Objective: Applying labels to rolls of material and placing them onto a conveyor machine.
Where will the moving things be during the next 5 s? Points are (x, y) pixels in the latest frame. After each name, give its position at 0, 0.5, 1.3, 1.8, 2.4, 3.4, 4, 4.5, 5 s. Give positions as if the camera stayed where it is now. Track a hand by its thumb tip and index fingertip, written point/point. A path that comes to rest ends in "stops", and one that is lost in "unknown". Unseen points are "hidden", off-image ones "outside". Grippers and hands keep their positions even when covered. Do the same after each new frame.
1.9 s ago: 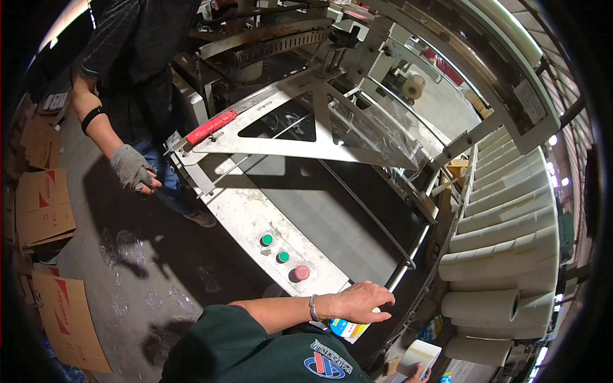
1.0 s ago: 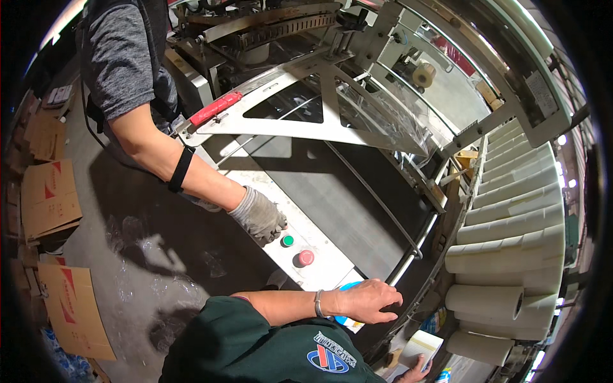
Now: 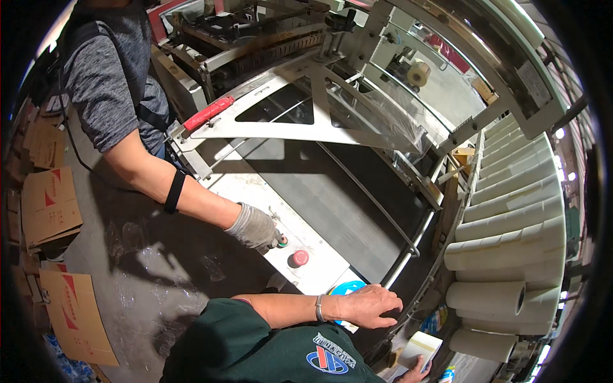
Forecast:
white mesh tape roll with round label: (420, 351) (419, 350) (419, 351) (420, 350) (419, 351) (422, 349) (438, 318) (435, 294) (437, 278)
left hand: (389, 323)/(393, 310) (386, 326)/(390, 312) (383, 325)/(388, 312) (385, 324)/(389, 311) (382, 325)/(387, 311) (382, 365)/(386, 352) (382, 368)/(386, 354) (378, 352)/(381, 339) (374, 334)/(377, 321)
right hand: (404, 362)/(415, 356) (404, 359)/(415, 355) (401, 359)/(413, 356) (401, 358)/(413, 355) (400, 356)/(413, 353) (416, 342)/(429, 338) (433, 331)/(449, 324) (429, 316)/(450, 304) (431, 296)/(451, 286)

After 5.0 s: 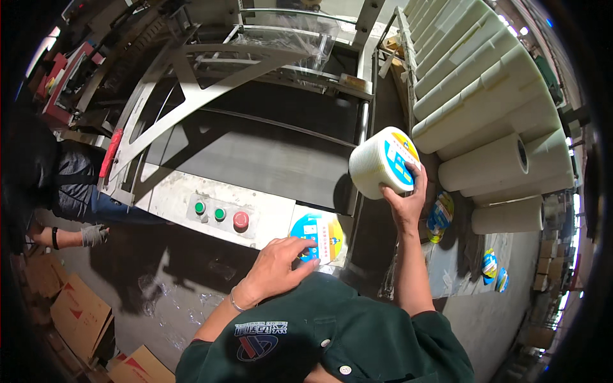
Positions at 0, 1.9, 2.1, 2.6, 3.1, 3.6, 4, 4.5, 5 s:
white mesh tape roll with round label: (384, 164) (231, 86) (231, 86) hidden hidden hidden hidden hidden hidden
white mesh tape roll: (532, 214) (532, 214) (532, 214) (527, 216) (430, 253) (413, 234) (399, 225) (387, 216) (338, 126)
round blue and yellow label: hidden hidden hidden hidden (461, 219) (454, 215) (445, 213) (407, 215) (351, 113)
left hand: (313, 263)/(310, 246) (317, 228)/(317, 217) (389, 249)/(388, 240) (477, 248)/(481, 231) (439, 228)/(435, 234) (405, 210)/(411, 215) (386, 204)/(395, 207) (359, 196)/(374, 199) (280, 142)/(306, 141)
right hand: (381, 188)/(403, 165) (394, 138)/(404, 129) (519, 191)/(528, 191) (543, 224)/(541, 220) (445, 221)/(454, 213) (442, 229)/(441, 225) (437, 239)/(441, 227) (400, 253)/(407, 227) (351, 156)/(363, 128)

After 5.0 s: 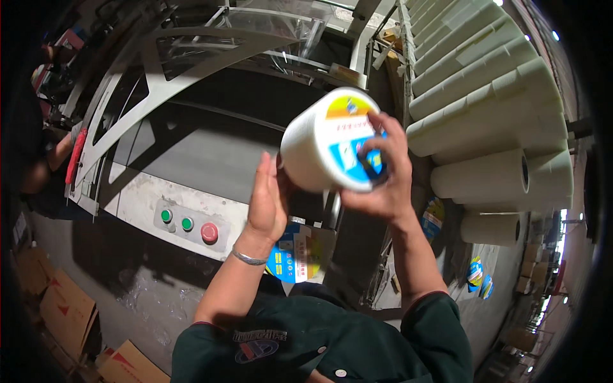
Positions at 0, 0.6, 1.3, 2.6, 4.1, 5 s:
white mesh tape roll: (330, 142) (291, 75) (384, 107) hidden hidden hidden
round blue and yellow label: (352, 137) (293, 65) (382, 97) hidden hidden hidden
white mesh tape roll: (512, 173) (512, 173) (518, 180) (399, 253) (303, 87) (405, 121)
round blue and yellow label: hidden hidden hidden (450, 254) (302, 72) (405, 110)
left hand: (254, 157)/(289, 152) (210, 189)/(231, 173) (390, 237)/(392, 229) (388, 240)/(394, 239) (188, 213)/(204, 192) (397, 243)/(393, 231)
right hand: (344, 183)/(364, 148) (271, 95)/(299, 68) (524, 173)/(532, 179) (439, 267)/(447, 252) (293, 91)/(323, 71) (507, 176)/(510, 175)

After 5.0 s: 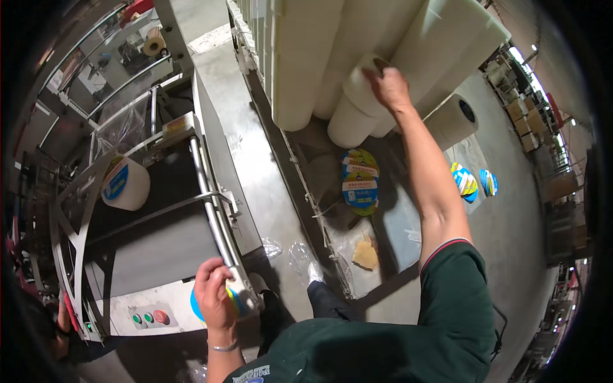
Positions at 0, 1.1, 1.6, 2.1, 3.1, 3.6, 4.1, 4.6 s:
white mesh tape roll: (369, 84) (313, 246) (266, 253) (148, 192) (107, 196) (114, 197) stops
round blue and yellow label: hidden (362, 193) (268, 255) (138, 185) (97, 189) (105, 187) (105, 187) hidden
white mesh tape roll: (355, 116) (355, 116) (355, 116) (355, 116) (355, 116) (355, 116) (357, 107) (366, 227)
left hand: (212, 273)/(215, 259) (275, 244)/(289, 238) (218, 263)/(239, 250) (128, 301)/(140, 280) (132, 327)/(129, 307) (145, 297)/(146, 280) (292, 236)/(293, 226) (336, 206)/(337, 194)
right hand: (364, 69)/(374, 64) (369, 216)/(362, 208) (279, 295)/(256, 270) (142, 225)/(130, 192) (93, 234)/(90, 180) (225, 199)/(231, 184) (360, 121)/(365, 106) (391, 185)/(373, 185)

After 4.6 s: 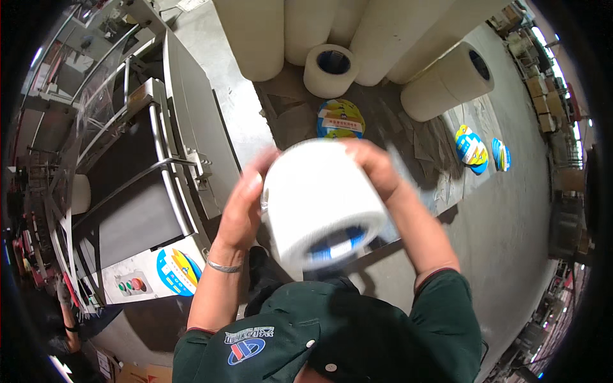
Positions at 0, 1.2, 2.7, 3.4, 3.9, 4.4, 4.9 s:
white mesh tape roll: (321, 203) (215, 224) (90, 165) (90, 165) (90, 165) (90, 165) hidden
round blue and yellow label: hidden (195, 234) (79, 163) (79, 163) (79, 163) hidden hidden
white mesh tape roll: (330, 71) (330, 71) (330, 71) (303, 169) (276, 218) (243, 223) (199, 256)
round blue and yellow label: hidden hidden hidden hidden (339, 150) (234, 219) (191, 263)
left hand: (252, 184)/(267, 163) (165, 242)/(183, 225) (97, 273)/(101, 254) (229, 182)/(234, 158) (228, 215)/(248, 207) (198, 228)/(217, 216) (163, 237)/(187, 231)
right hand: (344, 154)/(318, 152) (216, 285)/(193, 264) (124, 133)/(131, 108) (325, 127)/(304, 128) (335, 174)/(336, 158) (267, 237)/(240, 226) (223, 302)/(170, 280)

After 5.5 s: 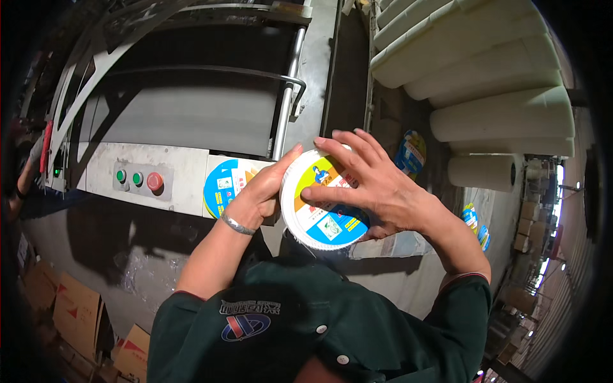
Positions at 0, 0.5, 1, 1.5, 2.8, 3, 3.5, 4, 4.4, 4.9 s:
white mesh tape roll: (326, 198) (326, 156) (217, 9) (167, 5) (482, 139) (482, 139) (482, 139) hidden hidden hidden
round blue and yellow label: (331, 200) (351, 153) (277, 14) (233, 5) hidden hidden hidden hidden hidden hidden
white mesh tape roll: (503, 172) (503, 172) (503, 172) (503, 172) (396, 248) (374, 225) (340, 189) (314, 166) (284, 151) (273, 25)
round blue and yellow label: hidden hidden hidden hidden hidden hidden (418, 164) (350, 165) (284, 145) (247, 2)
left hand: (294, 146)/(319, 153) (297, 169)/(290, 149) (241, 183)/(243, 170) (204, 178)/(205, 167) (448, 231)/(446, 219) (404, 200)/(400, 203) (328, 173)/(346, 173) (269, 156)/(301, 152) (195, 143)/(242, 130) (117, 159)/(141, 132)
right hand: (361, 229)/(307, 198) (318, 196)/(351, 127) (250, 40)/(290, 7) (195, 26)/outside (465, 223)/(456, 214) (421, 177)/(433, 165) (413, 176)/(413, 171) (345, 209)/(345, 186) (269, 201)/(274, 151) (230, 25)/(249, 1)

